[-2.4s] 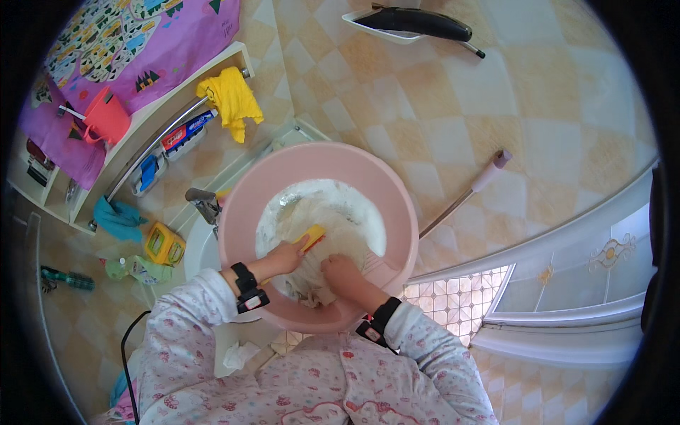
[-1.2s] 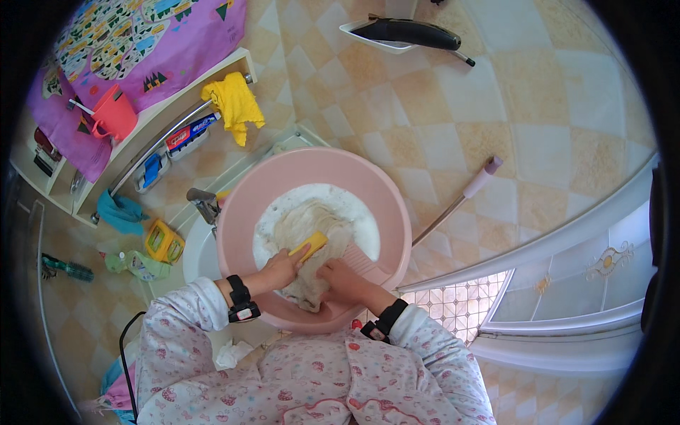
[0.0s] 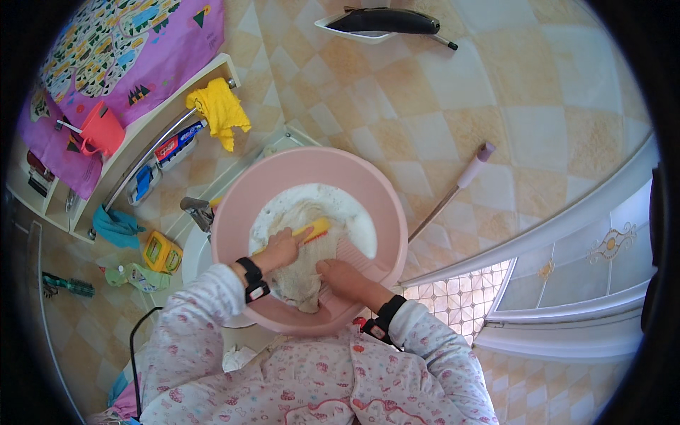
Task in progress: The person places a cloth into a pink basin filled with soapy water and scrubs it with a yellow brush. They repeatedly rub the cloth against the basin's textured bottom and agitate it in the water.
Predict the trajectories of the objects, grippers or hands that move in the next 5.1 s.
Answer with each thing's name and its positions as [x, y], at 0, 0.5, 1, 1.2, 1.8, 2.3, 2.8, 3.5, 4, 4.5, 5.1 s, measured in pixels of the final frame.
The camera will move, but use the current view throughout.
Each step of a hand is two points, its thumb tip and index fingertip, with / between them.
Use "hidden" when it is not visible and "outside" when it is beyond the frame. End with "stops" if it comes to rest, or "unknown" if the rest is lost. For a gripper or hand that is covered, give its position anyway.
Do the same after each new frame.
yellow scrub brush: [316, 228] [324, 239] [320, 239] [317, 212] [324, 250] [325, 249] [308, 244] [297, 222] [285, 230] [293, 234] [317, 227]
left hand: [297, 244]/[310, 228] [309, 257]/[323, 241] [299, 255]/[315, 238] [307, 229]/[315, 212] [308, 264]/[317, 248] [308, 259]/[316, 241] [296, 272]/[305, 247] [292, 244]/[299, 225] [285, 253]/[285, 230] [286, 255]/[293, 233] [303, 249]/[316, 229]
right hand: [325, 278]/[322, 275] [322, 299]/[319, 294] [329, 299]/[326, 294] [334, 296]/[331, 293] [335, 291]/[334, 287] [342, 296]/[340, 295] [332, 275]/[331, 268] [328, 284]/[327, 280] [329, 282]/[327, 278] [326, 292]/[323, 288] [325, 283]/[322, 281]

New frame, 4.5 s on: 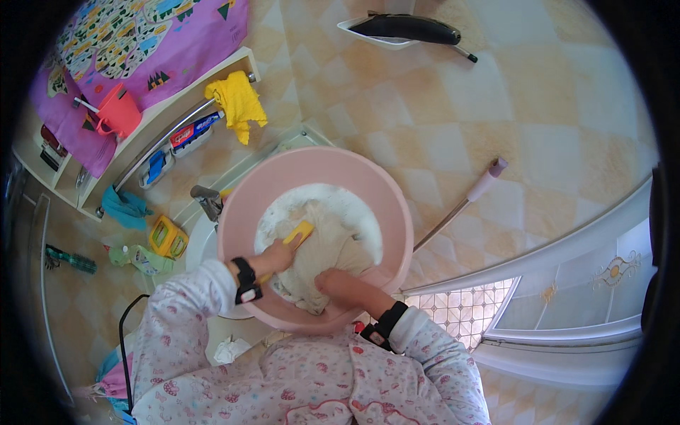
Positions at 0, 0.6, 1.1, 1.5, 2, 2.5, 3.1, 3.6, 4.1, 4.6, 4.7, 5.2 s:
yellow scrub brush: [300, 232] [324, 227] [336, 249] [339, 245] [337, 247] [326, 239] [335, 214] [329, 209] [320, 204] [329, 201] [326, 218] [321, 243]
beige cloth: [320, 253] [319, 255] [313, 245] [312, 245] [312, 245] [310, 264] [315, 261] [313, 259] [308, 259] [311, 263] [308, 268] [314, 269]
left hand: [291, 252]/[300, 231] [309, 247]/[323, 229] [309, 260]/[329, 245] [313, 255]/[326, 241] [312, 262]/[329, 248] [306, 259]/[322, 242] [323, 227]/[334, 215] [316, 229]/[329, 214] [312, 222]/[322, 209] [318, 228]/[325, 208] [313, 241]/[320, 222] [305, 265]/[311, 243]
right hand: [327, 292]/[324, 288] [327, 284]/[324, 281] [329, 293]/[326, 287] [326, 291]/[325, 289] [316, 302]/[314, 296] [314, 306]/[314, 301] [313, 308]/[312, 304] [321, 298]/[320, 290] [319, 306]/[318, 300] [323, 292]/[324, 287] [327, 280]/[326, 273] [337, 286]/[341, 277]

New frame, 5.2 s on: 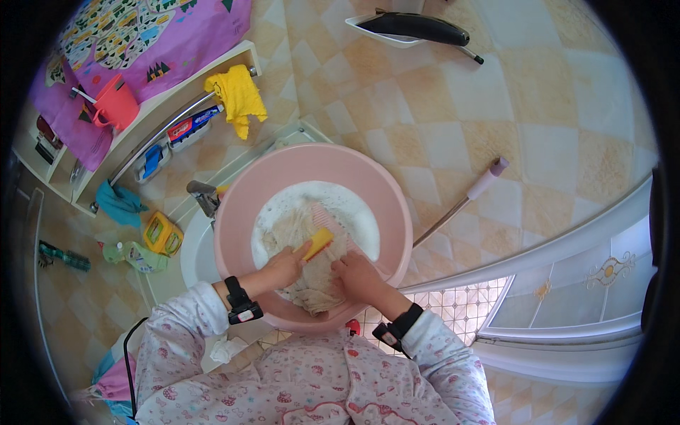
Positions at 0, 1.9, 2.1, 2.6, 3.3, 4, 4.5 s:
yellow scrub brush: [320, 240] [332, 242] [305, 217] [323, 217] [322, 229] [337, 244] [329, 245]
beige cloth: [312, 266] [305, 264] [307, 262] [312, 263] [312, 263] [312, 258] [308, 250]
left hand: [303, 262]/[310, 240] [311, 263]/[323, 244] [292, 240]/[302, 218] [304, 235]/[319, 218] [299, 252]/[317, 232] [313, 262]/[329, 246] [307, 261]/[318, 240]
right hand: [336, 283]/[340, 274] [339, 268]/[333, 264] [336, 265]/[332, 263] [342, 270]/[339, 271] [356, 269]/[355, 270] [367, 269]/[367, 269] [351, 276]/[349, 273]

